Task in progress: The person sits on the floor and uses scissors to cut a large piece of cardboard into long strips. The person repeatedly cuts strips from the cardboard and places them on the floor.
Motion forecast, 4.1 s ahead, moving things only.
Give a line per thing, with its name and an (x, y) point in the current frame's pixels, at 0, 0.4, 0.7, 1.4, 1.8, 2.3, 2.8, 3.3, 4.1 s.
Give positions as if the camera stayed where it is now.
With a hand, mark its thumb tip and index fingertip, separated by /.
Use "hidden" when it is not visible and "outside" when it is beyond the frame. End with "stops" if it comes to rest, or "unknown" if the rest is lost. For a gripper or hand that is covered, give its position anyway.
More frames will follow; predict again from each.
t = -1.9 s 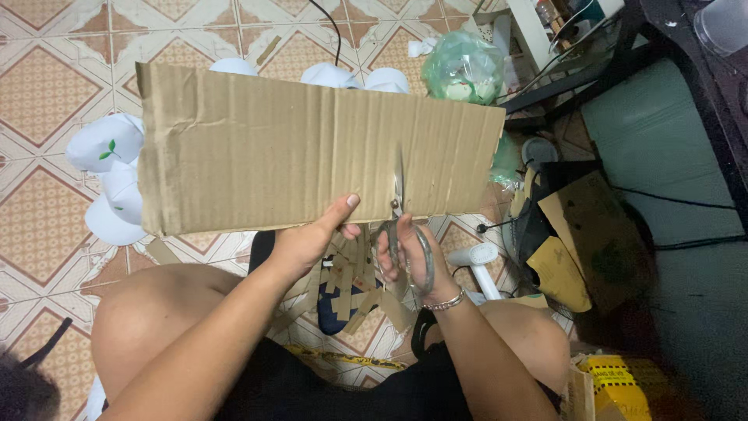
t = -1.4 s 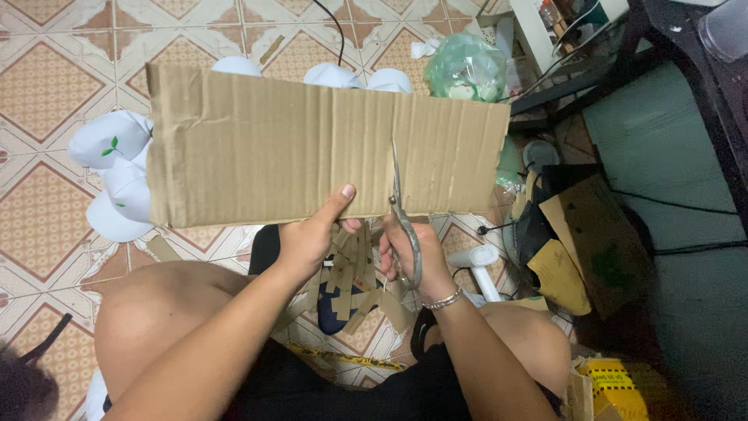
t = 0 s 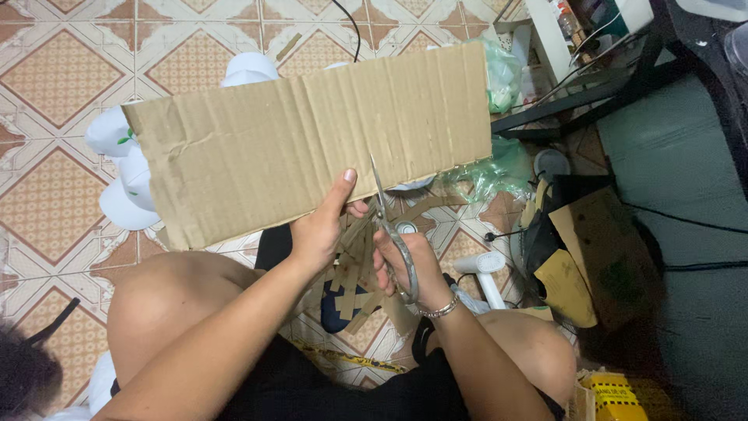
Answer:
large brown cardboard sheet: (318, 143) (346, 147) (344, 150) (375, 150) (310, 116) (341, 141) (337, 143) (374, 158) (338, 117)
metal scissors: (387, 225) (393, 225) (395, 227) (410, 214) (384, 239) (382, 234) (382, 231) (396, 226) (390, 230)
left hand: (351, 174)/(361, 187) (369, 188)/(374, 200) (370, 192)/(377, 212) (340, 183)/(334, 176) (298, 154)/(286, 148) (337, 176)/(342, 183) (341, 178)/(343, 182) (362, 192)/(362, 194) (312, 162)/(319, 167)
right hand: (378, 233)/(379, 267) (397, 226)/(380, 257) (392, 224)/(379, 255) (399, 214)/(392, 249) (395, 242)/(366, 275) (379, 238)/(363, 262) (375, 237)/(371, 271) (391, 226)/(380, 261) (391, 231)/(376, 259)

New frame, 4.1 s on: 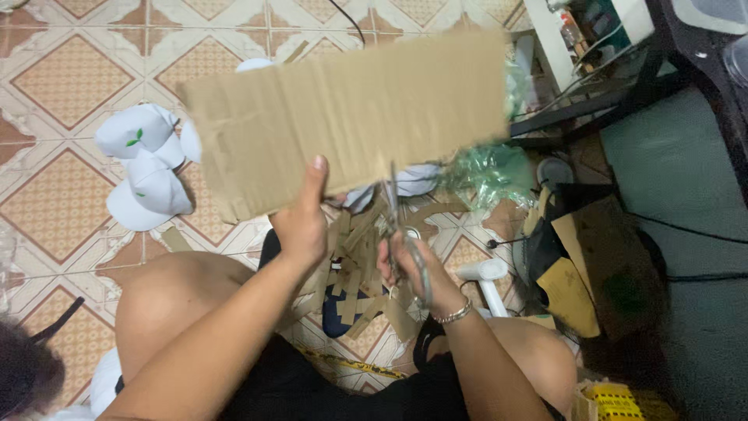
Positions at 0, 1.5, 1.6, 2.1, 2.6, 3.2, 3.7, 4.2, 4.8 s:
large brown cardboard sheet: (348, 119) (402, 155) (403, 158) (407, 165) (409, 154) (369, 90) (414, 131) (421, 148) (430, 164)
metal scissors: (397, 232) (404, 229) (406, 230) (410, 224) (427, 211) (403, 237) (404, 231) (409, 229) (416, 225)
left hand: (322, 163)/(328, 168) (362, 189)/(366, 194) (363, 191)/(366, 197) (371, 202)/(372, 206) (319, 182)/(337, 185) (287, 149)/(292, 144) (337, 175)/(341, 172) (345, 180)/(350, 180) (357, 188)/(361, 191)
right hand: (399, 232)/(383, 261) (415, 226)/(387, 264) (421, 223)/(386, 264) (413, 225)/(388, 259) (418, 216)/(413, 250) (404, 248)/(391, 276) (398, 236)/(389, 263) (407, 233)/(394, 265) (423, 224)/(401, 259)

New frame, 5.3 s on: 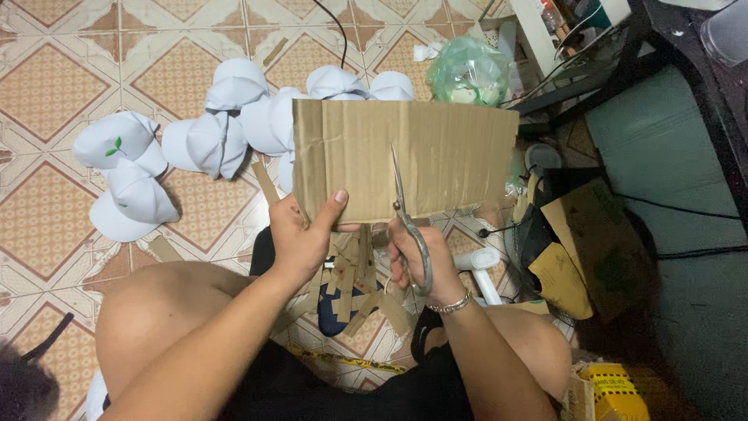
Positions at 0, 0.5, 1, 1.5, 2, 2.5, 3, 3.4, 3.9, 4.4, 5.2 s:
large brown cardboard sheet: (402, 160) (394, 146) (355, 143) (357, 140) (386, 156) (395, 175) (384, 175) (329, 132) (317, 157) (316, 156) (338, 171)
metal scissors: (402, 216) (394, 222) (377, 233) (374, 235) (381, 234) (386, 228) (386, 224) (377, 243) (364, 242) (365, 241) (370, 240)
left hand: (341, 193)/(346, 187) (319, 174)/(313, 162) (322, 172)/(319, 162) (322, 174)/(315, 163) (341, 187)/(331, 169) (353, 201)/(349, 188) (333, 186)/(341, 184) (280, 157)/(286, 149) (298, 163)/(302, 155) (301, 164)/(301, 157) (325, 176)/(327, 167)
right hand: (395, 222)/(394, 257) (395, 228)/(389, 263) (374, 241)/(366, 266) (366, 247)/(371, 278) (373, 240)/(373, 274) (394, 224)/(376, 260) (373, 231)/(378, 262) (372, 252)/(369, 275) (358, 256)/(357, 274) (356, 256)/(364, 283) (363, 252)/(368, 284)

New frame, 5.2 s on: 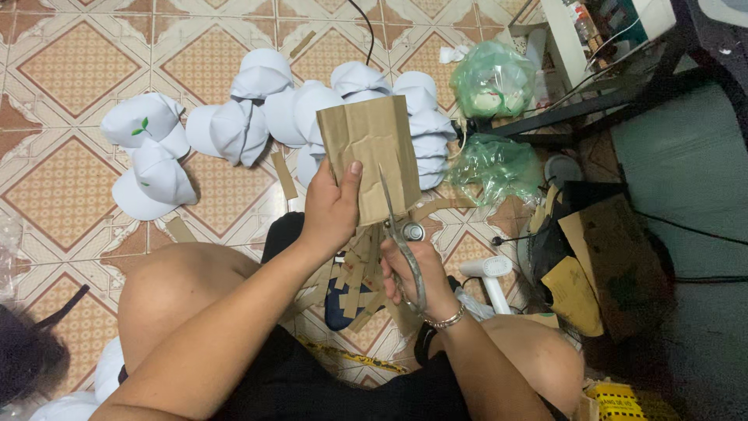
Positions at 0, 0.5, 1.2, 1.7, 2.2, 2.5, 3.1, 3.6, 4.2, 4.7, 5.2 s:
large brown cardboard sheet: (369, 159) (391, 182) (360, 164) (281, 169) (292, 168) (313, 174) (329, 177) (327, 198) (359, 159) (405, 153) (300, 119)
metal scissors: (394, 232) (403, 229) (395, 225) (376, 238) (377, 236) (381, 233) (393, 238) (404, 247) (506, 244) (472, 200) (466, 196)
left hand: (357, 163)/(358, 155) (374, 184)/(374, 175) (334, 158)/(342, 150) (333, 149)/(327, 148) (324, 144)/(338, 168) (345, 156)/(350, 183) (372, 181)/(372, 202) (324, 166)/(351, 181) (326, 141)/(340, 147) (403, 210)/(404, 203) (399, 200)/(391, 183)
right hand: (386, 243)/(388, 275) (399, 226)/(389, 260) (389, 239)/(387, 262) (370, 257)/(370, 272) (365, 248)/(375, 281) (381, 238)/(372, 272) (388, 233)/(376, 267) (389, 262)/(406, 277) (476, 268)/(493, 253) (426, 206)/(445, 214) (422, 215)/(443, 218)

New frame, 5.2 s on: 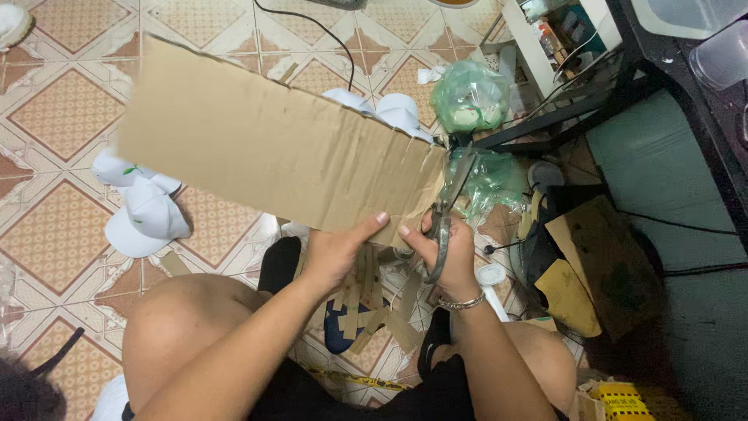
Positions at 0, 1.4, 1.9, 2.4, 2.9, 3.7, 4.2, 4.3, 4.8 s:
large brown cardboard sheet: (280, 146) (195, 184) (205, 183) (174, 171) (175, 184) (177, 191) (166, 187) (174, 184) (197, 185)
metal scissors: (444, 208) (383, 241) (380, 242) (379, 240) (369, 252) (370, 247) (379, 256) (374, 255) (375, 247)
left hand: (379, 217)/(372, 201) (346, 191)/(347, 191) (323, 186)/(338, 187) (323, 184)/(321, 179) (334, 186)/(341, 202) (331, 190)/(341, 201) (310, 180)/(319, 178) (319, 182)/(335, 185) (335, 193)/(349, 192)
right hand: (404, 229)/(424, 231) (374, 247)/(375, 276) (368, 251)/(375, 281) (380, 248)/(377, 281) (362, 263)/(361, 282) (358, 257)/(364, 290) (374, 260)/(369, 287) (368, 264)/(368, 288) (368, 254)/(367, 284)

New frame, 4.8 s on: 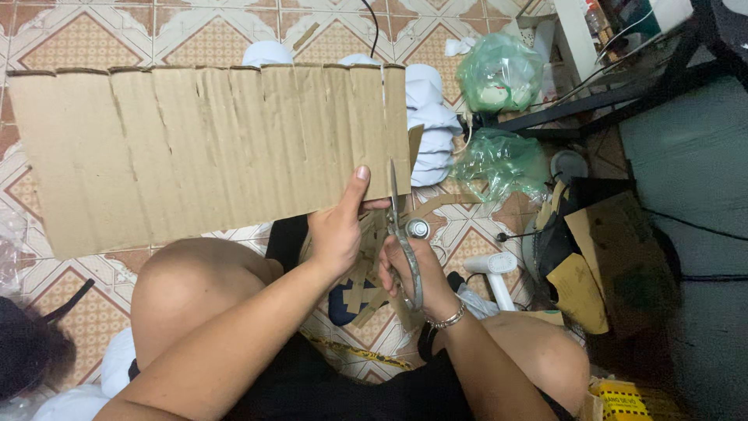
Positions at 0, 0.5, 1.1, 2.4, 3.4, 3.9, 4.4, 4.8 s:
large brown cardboard sheet: (219, 152) (210, 153) (184, 141) (254, 152) (216, 115) (275, 117) (201, 102) (280, 122)
metal scissors: (396, 230) (395, 230) (397, 240) (396, 235) (394, 233) (405, 234) (382, 251) (386, 235)
left hand: (360, 170)/(373, 171) (361, 169)/(367, 171) (331, 154)/(345, 163) (374, 179)/(378, 186) (344, 161)/(322, 146) (326, 149)/(324, 141) (323, 142)/(331, 145) (364, 174)/(358, 167)
right hand: (389, 237)/(385, 267) (383, 237)/(386, 271) (399, 243)/(397, 282) (387, 238)/(388, 277) (401, 238)/(400, 286) (435, 230)/(429, 287) (398, 250)/(384, 293) (378, 242)/(372, 266)

